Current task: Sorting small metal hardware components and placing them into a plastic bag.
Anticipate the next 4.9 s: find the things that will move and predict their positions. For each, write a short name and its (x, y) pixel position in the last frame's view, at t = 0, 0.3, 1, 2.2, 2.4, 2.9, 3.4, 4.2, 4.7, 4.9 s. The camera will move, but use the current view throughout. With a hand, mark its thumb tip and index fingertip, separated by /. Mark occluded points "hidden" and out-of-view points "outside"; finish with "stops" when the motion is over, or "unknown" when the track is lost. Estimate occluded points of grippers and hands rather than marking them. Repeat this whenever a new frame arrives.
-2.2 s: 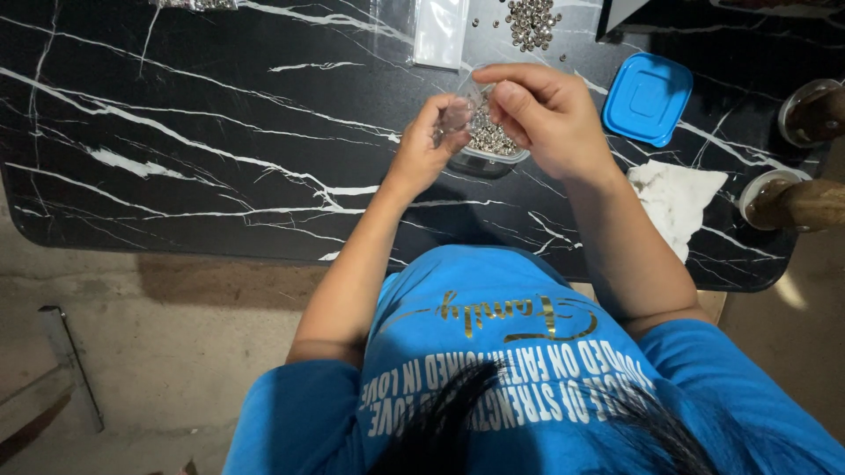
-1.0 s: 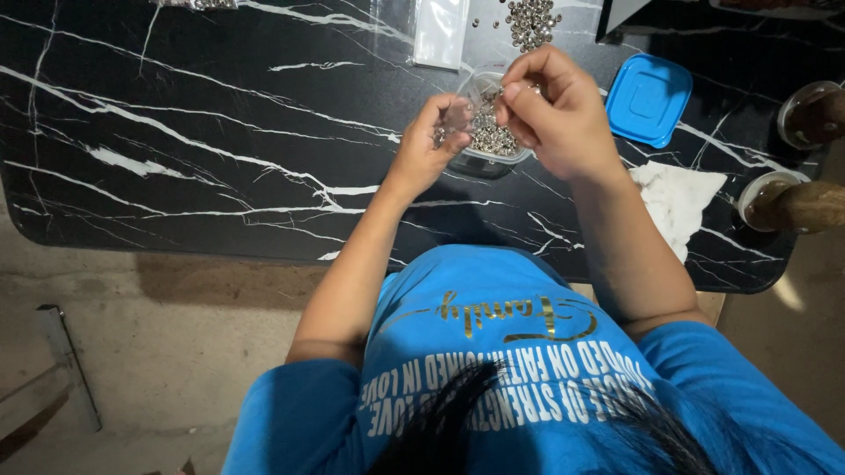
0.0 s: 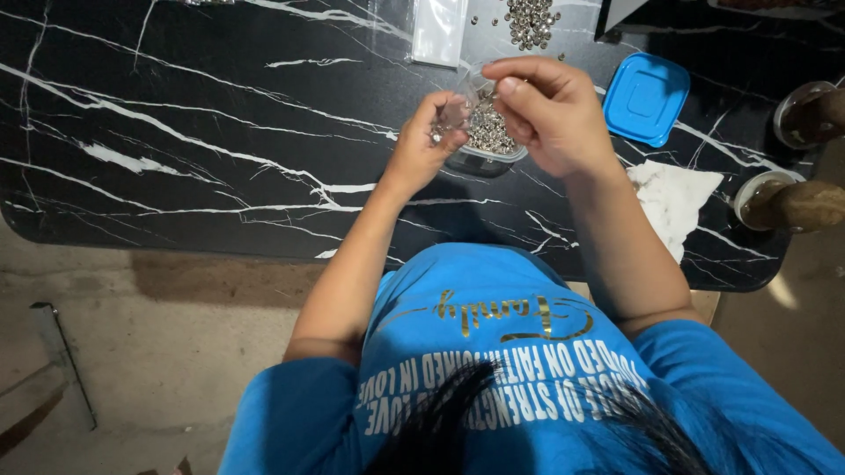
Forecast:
handful of small silver metal pieces: (508, 90) (535, 100) (530, 92) (502, 90) (502, 88) (525, 91) (544, 94) (516, 86) (524, 97) (528, 103)
right hand: (511, 85)/(496, 72) (559, 43)/(499, 53) (528, 77)/(514, 71) (516, 80)/(510, 76) (514, 80)/(509, 74) (505, 83)/(490, 72) (542, 61)/(524, 43) (524, 80)/(505, 64) (506, 90)/(488, 62) (530, 78)/(516, 67)

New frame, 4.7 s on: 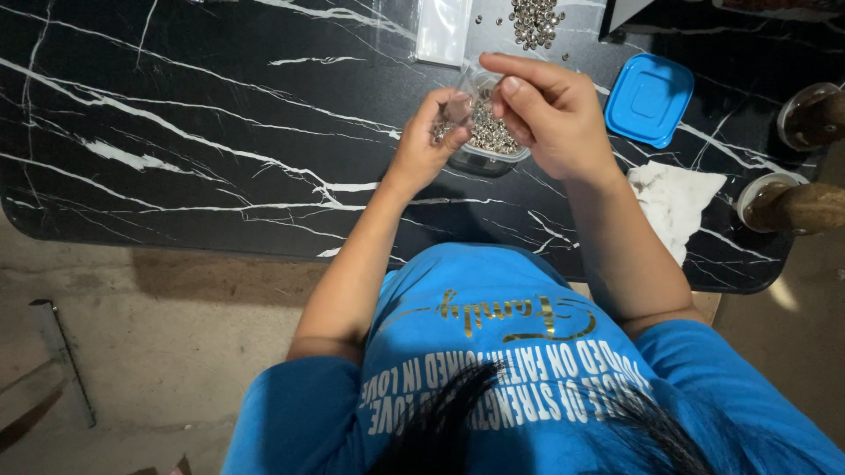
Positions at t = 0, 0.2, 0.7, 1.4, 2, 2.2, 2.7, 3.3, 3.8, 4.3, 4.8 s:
small clear plastic bag: (452, 112) (450, 112) (453, 115) (423, 110) (429, 108) (448, 115) (452, 114) (451, 115) (457, 118) (461, 120) (466, 120)
handful of small silver metal pieces: (526, 95) (530, 100) hidden hidden hidden (556, 115) (552, 95) (556, 97) (552, 108) (553, 89) (528, 89)
left hand: (471, 132)/(463, 96) (470, 133)/(462, 97) (473, 135)/(464, 98) (446, 129)/(438, 88) (450, 130)/(441, 88) (470, 136)/(456, 95) (467, 134)/(462, 96) (466, 134)/(461, 98) (474, 139)/(467, 99) (481, 143)/(471, 100) (486, 145)/(474, 99)
right hand: (508, 88)/(490, 59) (532, 75)/(519, 64) (525, 62)/(512, 75) (451, 206)/(446, 189) (476, 155)/(479, 151) (516, 95)/(525, 88) (565, 63)/(534, 50) (575, 56)/(547, 84) (561, 69)/(543, 79) (530, 90)/(533, 81) (536, 73)/(508, 69)

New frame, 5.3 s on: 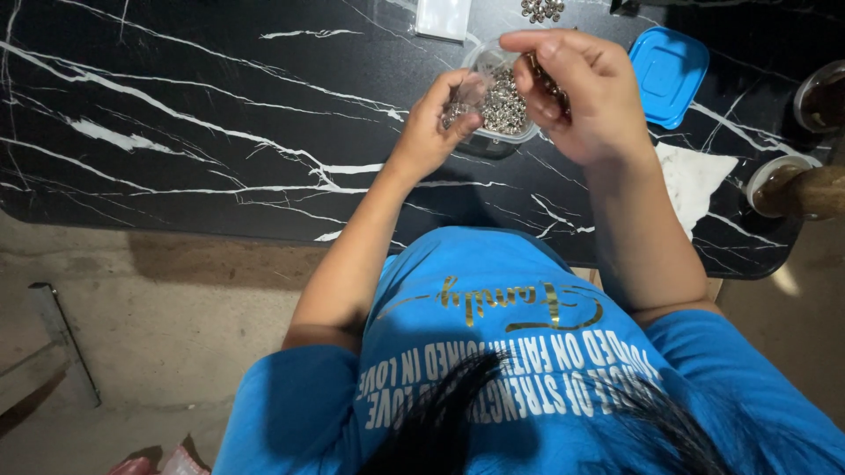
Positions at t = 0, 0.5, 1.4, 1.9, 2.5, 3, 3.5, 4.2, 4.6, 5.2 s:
handful of small silver metal pieces: (547, 79) (550, 79) (555, 80) (559, 83) (530, 64) (526, 56) (547, 82) (570, 65) (559, 49) (552, 66)
left hand: (482, 122)/(473, 76) (485, 121)/(474, 78) (481, 122)/(473, 77) (483, 123)/(473, 77) (483, 122)/(472, 79) (484, 123)/(474, 78) (485, 120)/(475, 78) (473, 114)/(468, 79) (467, 109)/(462, 72) (470, 116)/(466, 79)
right hand: (547, 51)/(515, 43) (529, 61)/(526, 61) (572, 34)/(527, 33) (567, 47)/(535, 49) (523, 69)/(511, 53) (527, 65)/(507, 51) (502, 78)/(515, 66) (589, 20)/(563, 34) (578, 15)/(536, 17) (512, 72)/(493, 35)

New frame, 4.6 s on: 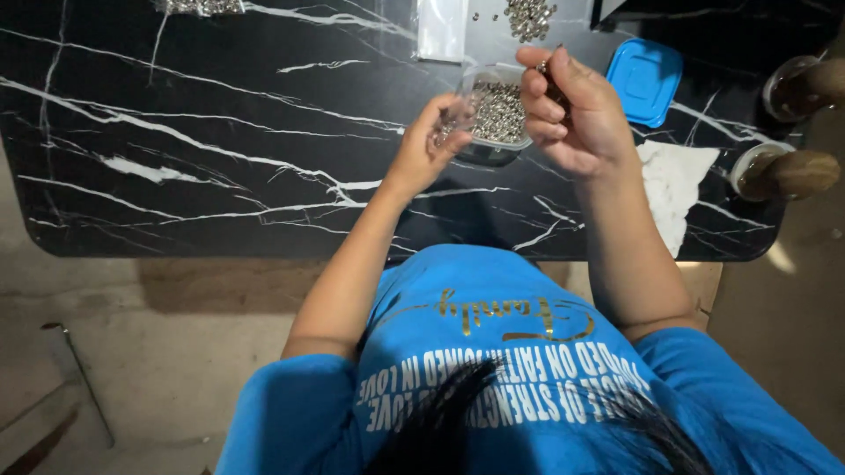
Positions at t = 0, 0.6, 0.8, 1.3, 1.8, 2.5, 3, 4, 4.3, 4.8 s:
handful of small silver metal pieces: (552, 83) (546, 101) (544, 108) (540, 96) (496, 109) (507, 120) (545, 121) (514, 107) (502, 114) (517, 127)
right hand: (568, 52)/(529, 55) (509, 108)/(489, 76) (551, 91)/(524, 55) (560, 73)/(540, 86) (506, 94)/(494, 101) (509, 100)/(484, 93) (547, 87)/(534, 65) (524, 108)/(508, 97) (505, 120)/(490, 105) (484, 133)/(483, 105)

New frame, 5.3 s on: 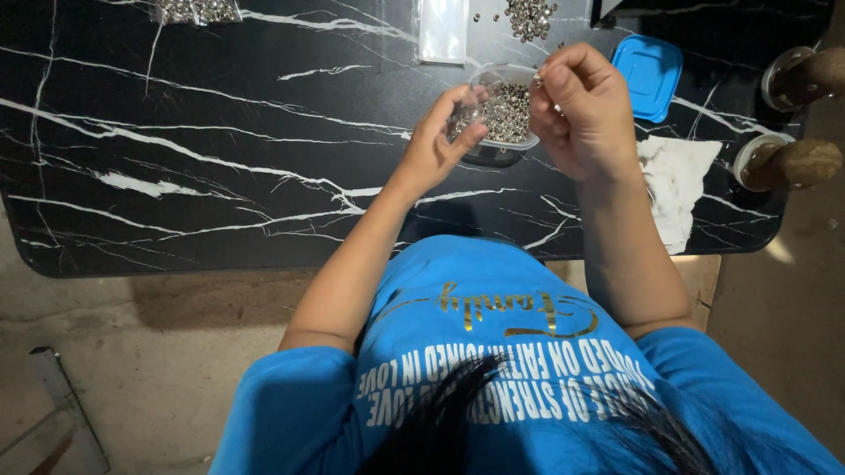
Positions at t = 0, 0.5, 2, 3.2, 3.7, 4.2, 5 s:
handful of small silver metal pieces: (547, 92) (558, 69) (555, 97) (557, 100) (569, 105) (519, 95) (517, 91)
right hand: (560, 70)/(551, 76) (568, 66)/(554, 38) (576, 63)/(563, 87) (570, 69)/(547, 57) (575, 82)/(568, 63) (530, 101)/(509, 81) (538, 83)/(521, 77)

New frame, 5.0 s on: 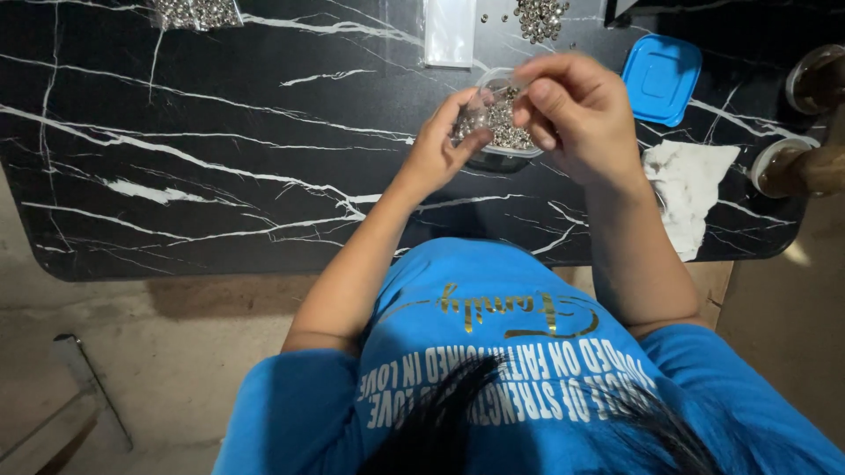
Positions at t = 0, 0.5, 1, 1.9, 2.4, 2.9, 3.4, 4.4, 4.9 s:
small clear plastic bag: (471, 116) (454, 125) (452, 123) (469, 128) stops
few small silver metal pieces: (541, 24) (552, 33) (583, 59) (520, 105) (546, 107) (556, 95) hidden hidden (552, 112)
left hand: (493, 137)/(483, 93) (470, 143)/(461, 109) (468, 143)/(461, 107) (484, 150)/(480, 110) (488, 150)/(482, 110) (481, 145)/(477, 107) stops
right hand: (541, 82)/(525, 75) (566, 4)/(559, 20) (596, 56)/(581, 12) (535, 107)/(523, 107) (579, 67)/(538, 56) (573, 86)/(552, 69) (512, 115)/(499, 106) (493, 134)/(497, 105) (574, 110)/(555, 50)

